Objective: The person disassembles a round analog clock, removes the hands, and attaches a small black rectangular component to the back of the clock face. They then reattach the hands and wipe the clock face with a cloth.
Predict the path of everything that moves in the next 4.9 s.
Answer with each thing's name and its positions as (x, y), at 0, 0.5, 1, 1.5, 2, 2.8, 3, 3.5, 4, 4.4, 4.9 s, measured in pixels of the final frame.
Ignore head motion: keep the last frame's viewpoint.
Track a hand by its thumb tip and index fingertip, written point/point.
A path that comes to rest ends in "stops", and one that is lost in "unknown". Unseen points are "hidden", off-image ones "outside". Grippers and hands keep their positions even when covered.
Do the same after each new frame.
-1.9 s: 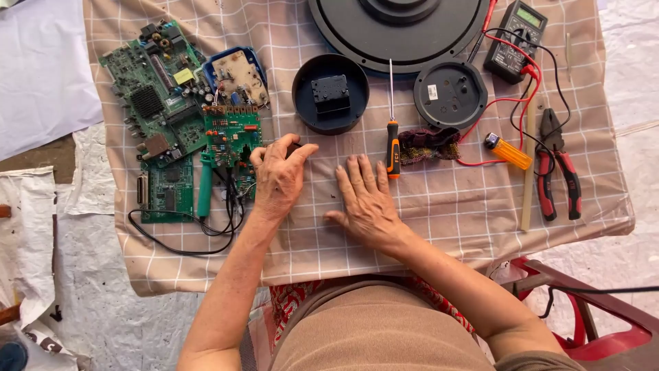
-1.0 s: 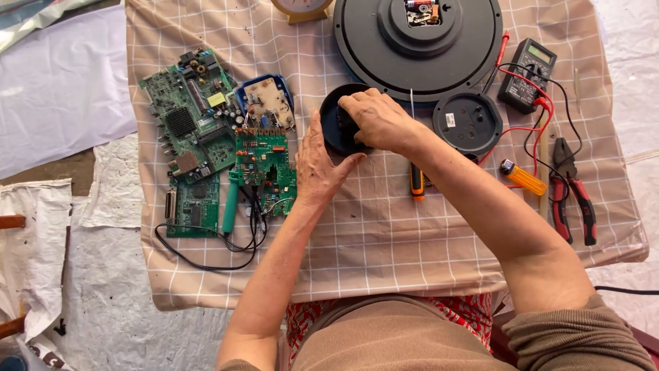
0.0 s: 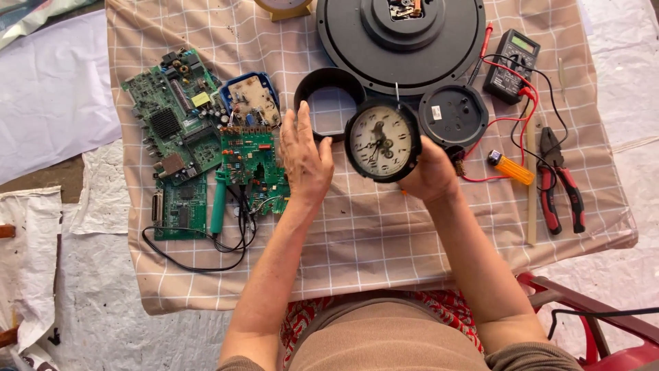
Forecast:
round clock face with black rim: (382, 141) (386, 153) (378, 156) (376, 155) (364, 160) (363, 162) (362, 159) (366, 158) (371, 155) (370, 155) (362, 153)
small ornate black clock hand: (376, 148) (377, 159) (369, 162) (370, 162) (357, 165) (356, 166) (356, 164) (361, 165) (369, 161) (368, 161) (359, 159)
left hand: (329, 140)/(302, 104) (357, 158)/(345, 142) (348, 145)/(351, 141) (338, 136)/(361, 142) (322, 132)/(363, 135) (319, 140)/(359, 133) (322, 139)/(360, 140) (327, 137)/(371, 140) (343, 141)/(371, 144) (361, 151)/(367, 140) (340, 153)/(357, 145)
right hand: (406, 135)/(384, 131) (406, 146)/(392, 156) (404, 144)/(392, 147) (399, 148)/(398, 137) (412, 132)/(417, 114) (376, 139)/(374, 118) (407, 116)/(403, 104) (354, 200)/(364, 123) (357, 191)/(372, 120) (354, 192)/(371, 125) (374, 165)/(378, 134)

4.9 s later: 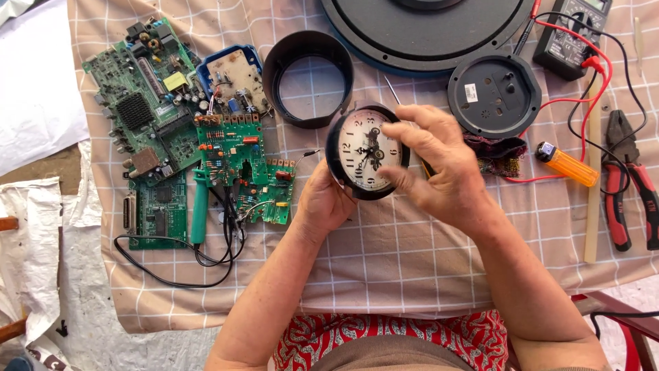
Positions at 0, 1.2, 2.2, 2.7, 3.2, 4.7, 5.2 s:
round clock face with black rim: (368, 150) (370, 151) (379, 161) (379, 163) (377, 168) (381, 176) (366, 169)
small ornate black clock hand: (364, 158) (367, 158) hidden hidden hidden hidden (359, 172)
left hand: (339, 151)/(361, 139) (342, 153)/(351, 134) (356, 163)/(365, 139) (355, 164)/(366, 143) (353, 156)/(367, 148) (361, 159)/(374, 147) (334, 151)/(357, 143)
right hand: (381, 171)/(386, 129) (393, 148)/(387, 143) (384, 159)/(380, 157) (388, 156)/(390, 156) (381, 167)/(381, 157) (382, 165)/(383, 157) (379, 231)/(373, 124)

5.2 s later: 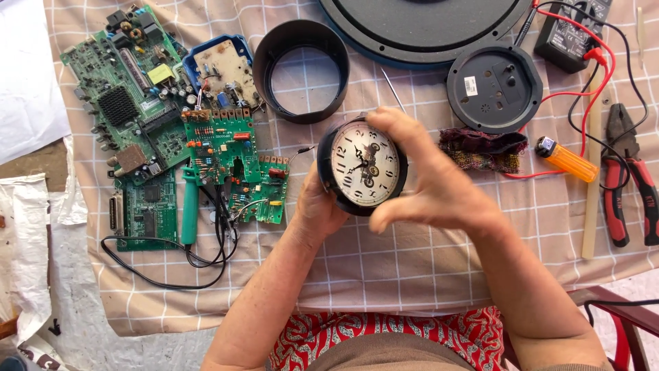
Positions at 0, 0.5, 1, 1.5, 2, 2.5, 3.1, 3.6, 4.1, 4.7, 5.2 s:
round clock face with black rim: (364, 165) (362, 168) (364, 166) (348, 162) (376, 168) (380, 175) (387, 172) (387, 172) (387, 172) (383, 171) (449, 188)
left hand: (330, 146)/(354, 137) (330, 145)/(359, 131) (325, 145)/(360, 128) (323, 147)/(346, 124) (319, 134)/(345, 123) (305, 130)/(325, 120) (302, 129)/(327, 124) (304, 130)/(327, 124) (297, 126)/(328, 123) (292, 121)/(327, 119) (289, 121)/(331, 116)
right hand: (378, 230)/(371, 118) (358, 224)/(364, 131) (363, 220)/(364, 133) (354, 218)/(366, 127) (379, 219)/(373, 139) (392, 226)/(373, 160) (455, 107)/(472, 89) (543, 24)/(528, 16) (543, 26)/(533, 23) (394, 206)/(387, 201) (480, 221)/(485, 209)

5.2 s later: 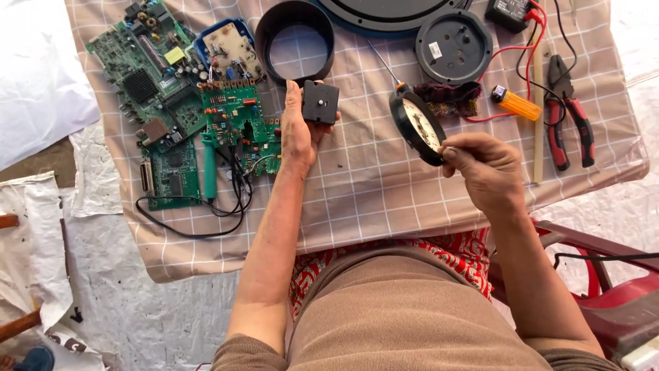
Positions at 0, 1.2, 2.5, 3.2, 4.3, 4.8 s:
round clock face with black rim: (419, 127) (358, 156) stops
black square clock movement: (320, 102) (339, 104) (354, 99) stops
left hand: (289, 83)/(322, 80) (338, 89)/(331, 76) (465, 144)/(467, 126) (507, 144)/(507, 136) (461, 165)/(466, 152) unknown
right hand: (445, 151)/(447, 141) (383, 134)/(383, 131) outside (562, 186)/(557, 185) (574, 174)/(571, 176) (525, 172)/(531, 174)

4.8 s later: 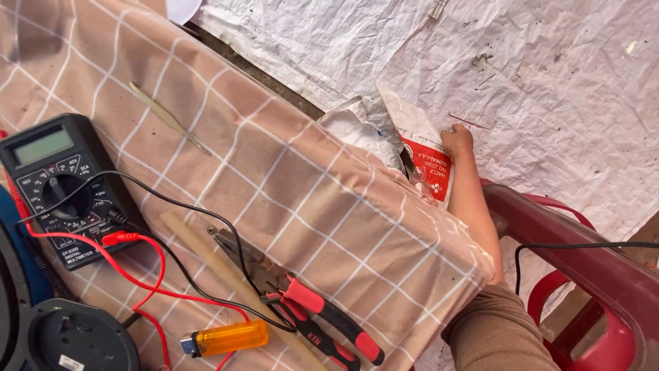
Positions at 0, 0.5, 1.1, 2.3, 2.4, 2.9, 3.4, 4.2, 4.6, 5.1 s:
orange and black screwdriver: (2, 369) (2, 369) (2, 369) (155, 370) outside outside stops
small round black back cover: (77, 345) (77, 345) (77, 345) (77, 345) (77, 345) (77, 345) (106, 348) outside outside outside
right hand: (440, 132)/(450, 125) (462, 132)/(464, 126) (447, 165)/(443, 180) outside outside outside outside outside outside outside

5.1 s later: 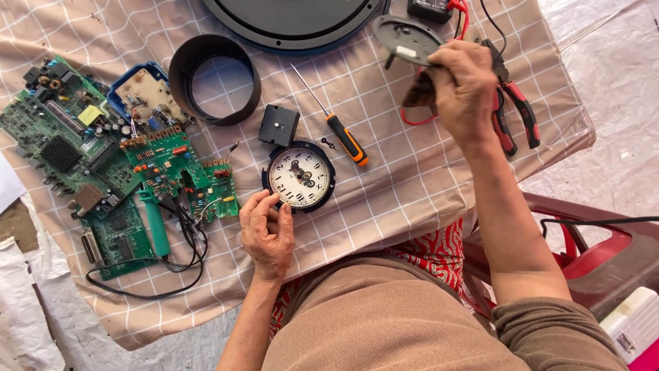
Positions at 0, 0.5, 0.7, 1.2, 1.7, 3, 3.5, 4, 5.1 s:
black square clock movement: (278, 125) (278, 125) (278, 125) (278, 125) (282, 125) (317, 209) (320, 205) (358, 175) (370, 154)
orange and black screwdriver: (336, 125) (336, 125) (336, 124) (366, 106) stops
small round black back cover: (410, 41) (398, 53) stops
left hand: (283, 205)/(276, 196) (285, 204)/(275, 195) (285, 204)/(275, 196) (288, 157)/(275, 143) (298, 139)/(276, 112) (319, 218)/(300, 191) (312, 211)/(309, 189) (304, 210)/(281, 190) (332, 143)/(324, 142)
right hand: (434, 62)/(430, 56) (363, 139)/(371, 125) (350, 152)/(346, 132) (378, 128)/(384, 114) (382, 131)/(383, 115) (327, 199)/(321, 183) (333, 195)/(328, 182) (370, 166)/(373, 151) (381, 141)/(386, 138)

